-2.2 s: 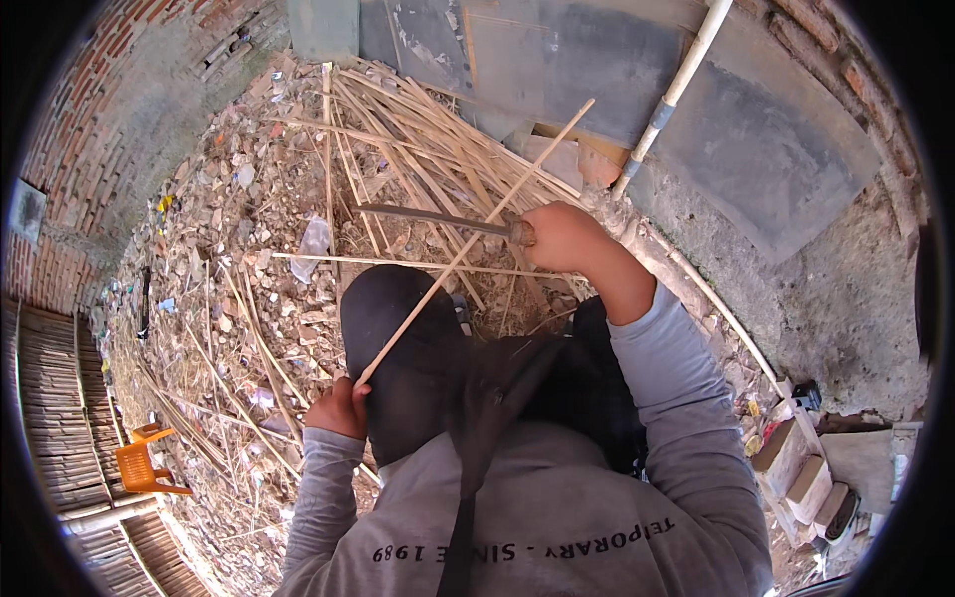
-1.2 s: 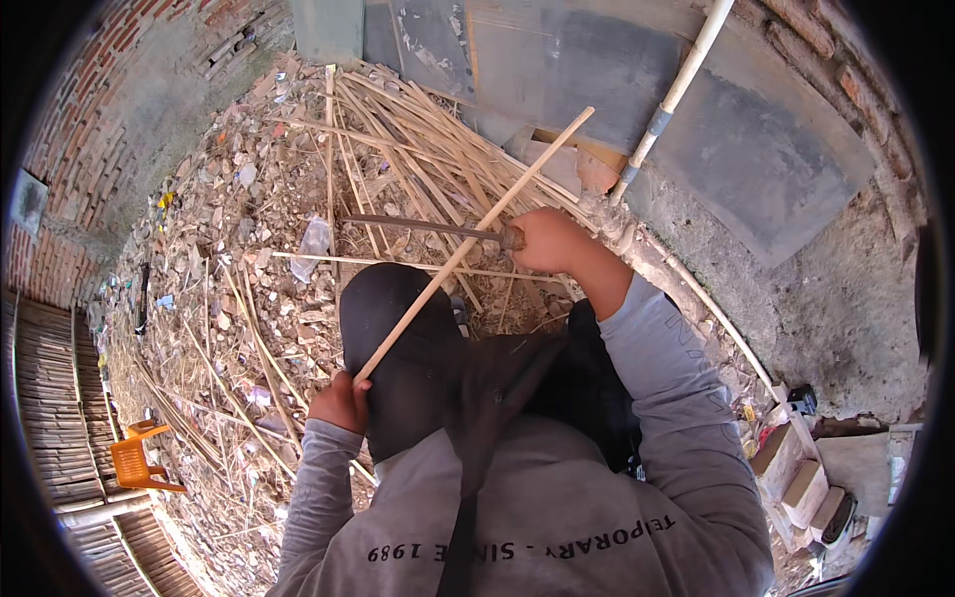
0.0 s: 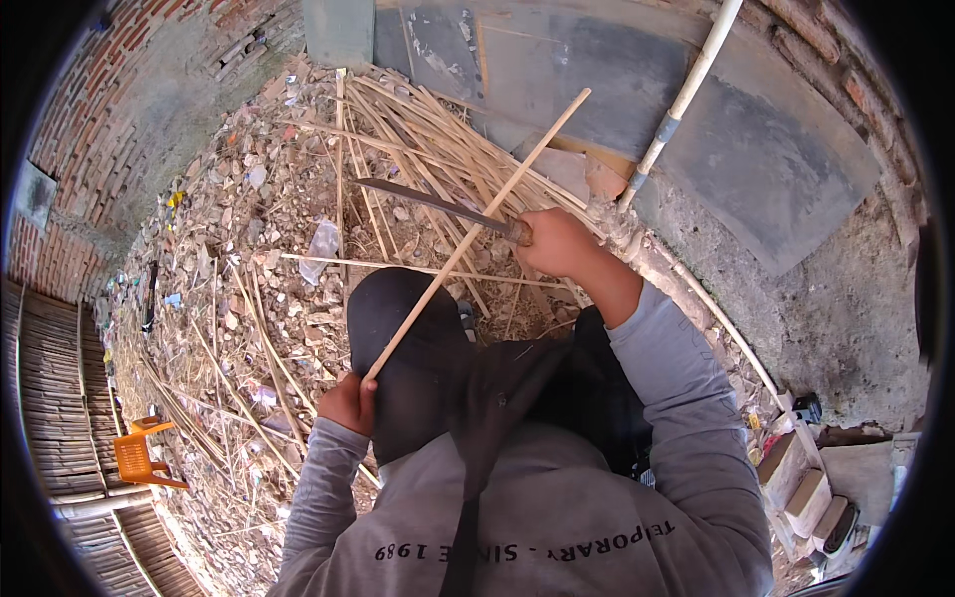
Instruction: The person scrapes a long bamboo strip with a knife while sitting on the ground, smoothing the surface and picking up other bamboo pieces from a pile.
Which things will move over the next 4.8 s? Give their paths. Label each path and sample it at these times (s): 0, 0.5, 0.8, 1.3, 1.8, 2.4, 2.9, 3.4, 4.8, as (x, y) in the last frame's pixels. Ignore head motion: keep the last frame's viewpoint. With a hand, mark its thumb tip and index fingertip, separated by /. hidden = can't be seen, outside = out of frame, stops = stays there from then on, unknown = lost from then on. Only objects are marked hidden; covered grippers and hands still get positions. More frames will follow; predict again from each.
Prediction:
long knife with wooden handle: (449, 207) (431, 237) (451, 208) (466, 187) (429, 238) (467, 212) (516, 188) (447, 201) (439, 242)
right hand: (523, 250)/(524, 235) (518, 256)/(520, 246) (523, 250)/(526, 238) (533, 237)/(535, 219) (516, 255)/(518, 240) (525, 253)/(528, 239) (542, 226)/(546, 209) (522, 239)/(525, 222) (522, 262)/(519, 245)

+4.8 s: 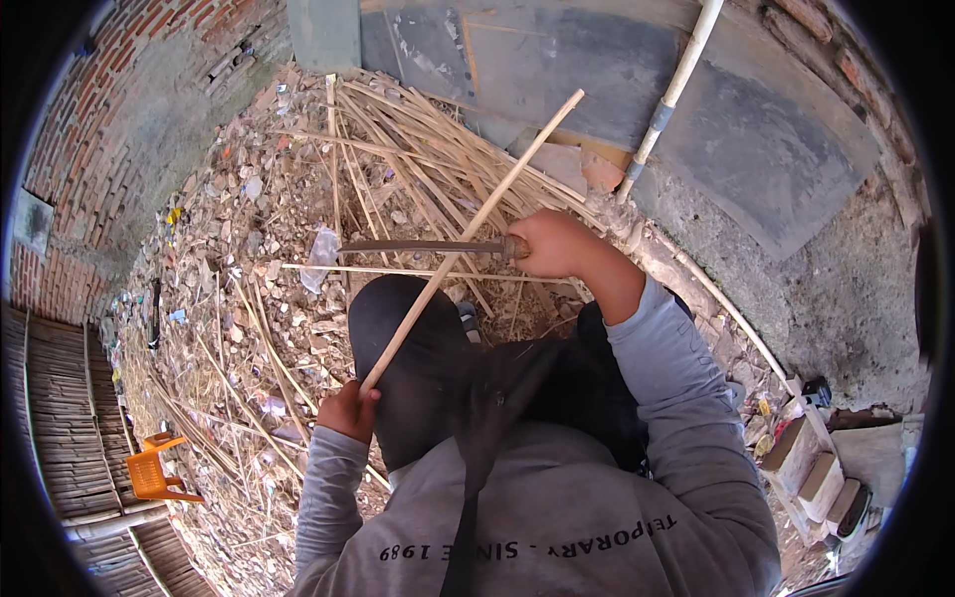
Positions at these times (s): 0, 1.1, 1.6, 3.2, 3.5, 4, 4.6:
long thin bamboo strip: (466, 239) (461, 240) (462, 251) (458, 225) (450, 223) (454, 213) (451, 237)
long knife with wooden handle: (439, 246) (431, 255) (439, 230) (420, 173) (439, 161) (449, 136) (417, 235)
left hand: (375, 389)/(360, 396) (373, 394)/(362, 407) (369, 389)/(358, 407) (352, 386)/(348, 406) (341, 386)/(334, 402) (362, 375)/(347, 373) (365, 378)/(353, 394)
right hand: (523, 262)/(520, 245) (513, 268)/(514, 254) (512, 262)/(513, 250) (488, 238)/(494, 217) (486, 240)/(487, 221) (476, 229)/(472, 217) (499, 270)/(497, 258)

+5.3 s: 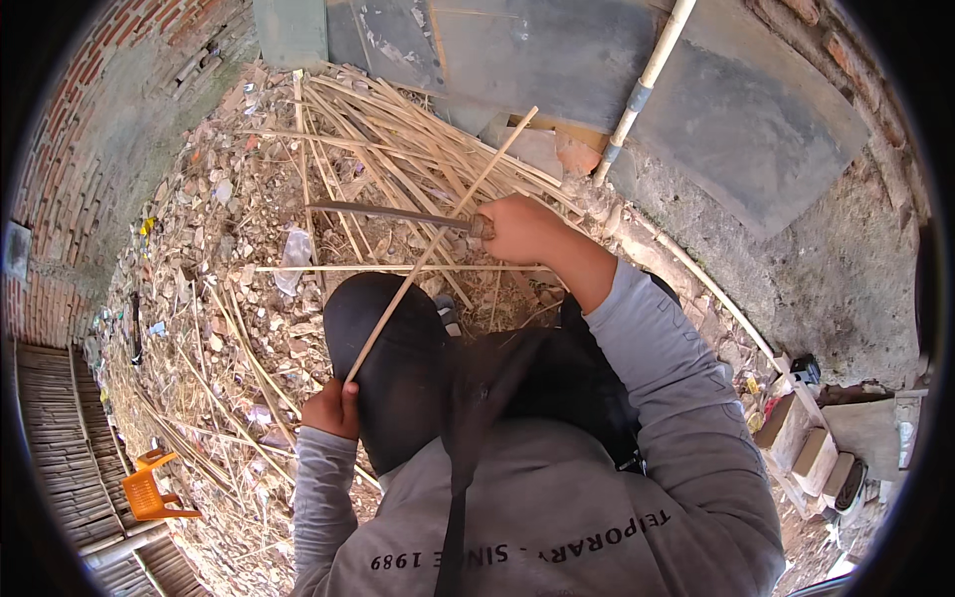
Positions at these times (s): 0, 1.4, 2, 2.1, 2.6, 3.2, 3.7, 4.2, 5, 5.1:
long thin bamboo strip: (436, 242) (421, 240) (425, 241) (419, 239) (426, 242) (421, 244) (410, 238) (423, 250) stops
long knife with wooden handle: (406, 215) (415, 193) (417, 215) (409, 213) (466, 189) (454, 197) (457, 189) (430, 195) (451, 187) (404, 218)
right hand: (484, 244)/(486, 231) (476, 236)/(480, 221) (488, 254)/(487, 242) (486, 243)/(482, 234) (499, 221)/(500, 207) (502, 232)/(503, 219) (494, 225)/(492, 207) (490, 238)/(489, 221) (494, 233)/(494, 215) (485, 249)/(480, 232)

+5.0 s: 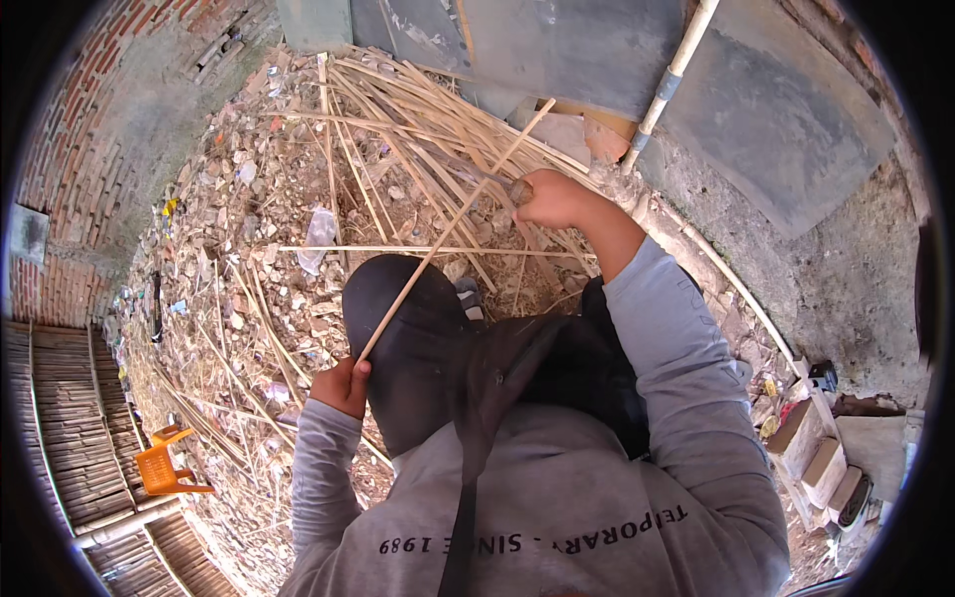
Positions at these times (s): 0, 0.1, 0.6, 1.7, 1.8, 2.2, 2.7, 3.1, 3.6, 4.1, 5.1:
long thin bamboo strip: (449, 228) (450, 229) (451, 218) (448, 228) (449, 230) (449, 229) (446, 225) (448, 233) (411, 294) (446, 228) (446, 224)
long knife with wooden handle: (475, 170) (426, 201) (407, 214) (442, 173) (415, 216) (412, 219) (458, 179) (461, 188) (450, 187) (444, 189) (491, 174)
left hand: (367, 362)/(357, 380) (368, 362)/(357, 379) (368, 364)/(358, 381) (365, 362)/(354, 381) (363, 363)/(354, 384) (362, 362)/(361, 384) (366, 358)/(366, 377) (378, 358)/(370, 371) (384, 358)/(373, 362) (374, 360)/(364, 373) (372, 356)/(363, 372)
right hand: (517, 217)/(517, 199) (508, 233)/(503, 216) (498, 237)/(497, 217) (504, 216)/(512, 196) (496, 241)/(501, 220) (500, 235)/(500, 217) (514, 219)/(511, 204) (513, 225)/(520, 212) (513, 217)/(524, 199) (517, 220)/(517, 202) (515, 206)/(516, 188)

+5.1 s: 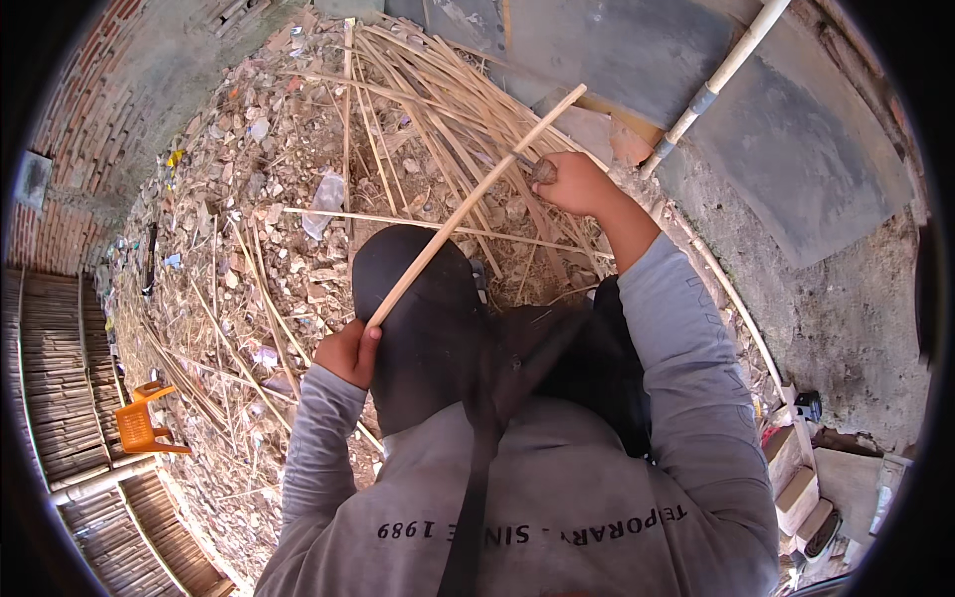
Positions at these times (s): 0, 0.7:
long knife with wooden handle: (521, 158) (474, 145)
left hand: (377, 328)/(364, 345) (362, 349)/(348, 334)

